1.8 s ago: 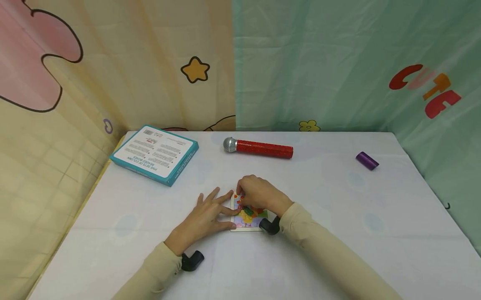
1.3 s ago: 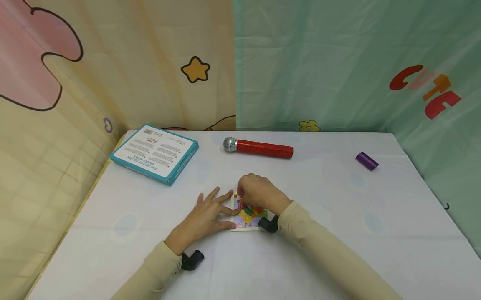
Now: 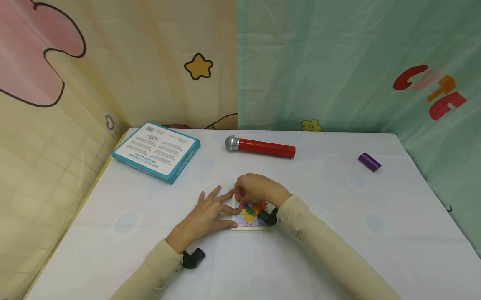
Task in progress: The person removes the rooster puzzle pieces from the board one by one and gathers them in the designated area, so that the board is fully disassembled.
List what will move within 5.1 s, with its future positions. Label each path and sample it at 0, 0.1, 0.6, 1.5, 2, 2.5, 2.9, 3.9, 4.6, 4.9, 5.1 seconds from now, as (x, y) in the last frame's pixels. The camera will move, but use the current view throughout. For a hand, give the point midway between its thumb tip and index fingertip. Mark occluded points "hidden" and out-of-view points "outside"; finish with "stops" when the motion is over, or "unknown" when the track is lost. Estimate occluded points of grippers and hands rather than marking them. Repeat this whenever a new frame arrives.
puzzle piece with red sun: (239, 198) (239, 198) (239, 198) (239, 198) (239, 198) (242, 198) (243, 198) (288, 198) stops
right hand: (237, 203) (238, 204) (240, 201) (241, 201) (241, 200) (240, 202) (241, 195) (287, 194) (287, 193) (266, 194) (250, 198)

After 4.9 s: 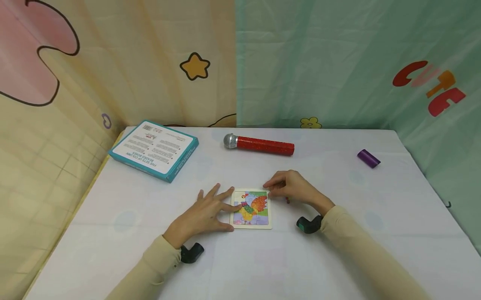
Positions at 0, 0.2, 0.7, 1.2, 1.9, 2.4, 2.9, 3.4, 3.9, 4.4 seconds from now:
puzzle piece with rooster comb: (249, 197) (249, 197) (248, 197) (249, 196) (264, 195) (304, 197) (305, 198) hidden hidden hidden
right hand: (265, 192) (250, 196) (243, 199) (243, 198) (260, 190) (299, 193) (301, 194) (277, 193) (257, 197) (255, 196)

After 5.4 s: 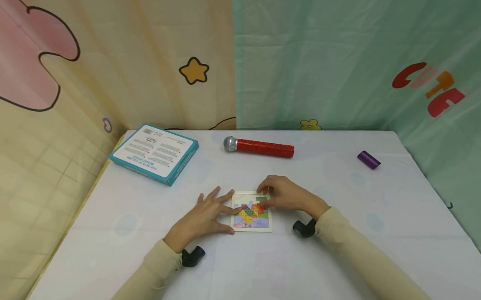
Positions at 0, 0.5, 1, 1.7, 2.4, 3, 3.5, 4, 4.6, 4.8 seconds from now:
green and red corner puzzle piece: (262, 200) (262, 201) (282, 200) (319, 199) stops
right hand: (257, 201) (261, 202) (284, 195) (321, 194) (316, 188) (259, 201) (242, 209) stops

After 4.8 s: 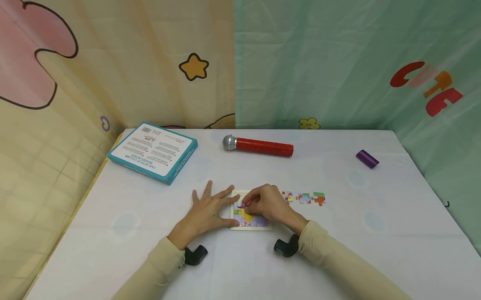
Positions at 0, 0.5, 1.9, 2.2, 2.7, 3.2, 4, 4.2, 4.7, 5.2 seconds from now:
puzzle piece with rooster chest: (240, 208) (240, 208) (289, 213) stops
right hand: (242, 209) (243, 205) (291, 211) (291, 211) (291, 211) (275, 204) (252, 209) stops

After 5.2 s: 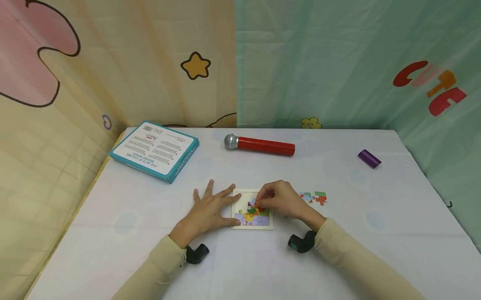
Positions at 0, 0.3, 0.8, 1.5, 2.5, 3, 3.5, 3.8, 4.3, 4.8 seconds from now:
puzzle piece with green wing: (253, 208) (259, 208) (288, 214) (308, 216) (308, 216) (308, 215) hidden hidden hidden hidden
right hand: (255, 206) (262, 206) (291, 210) (310, 211) (310, 210) (298, 199) (269, 207) stops

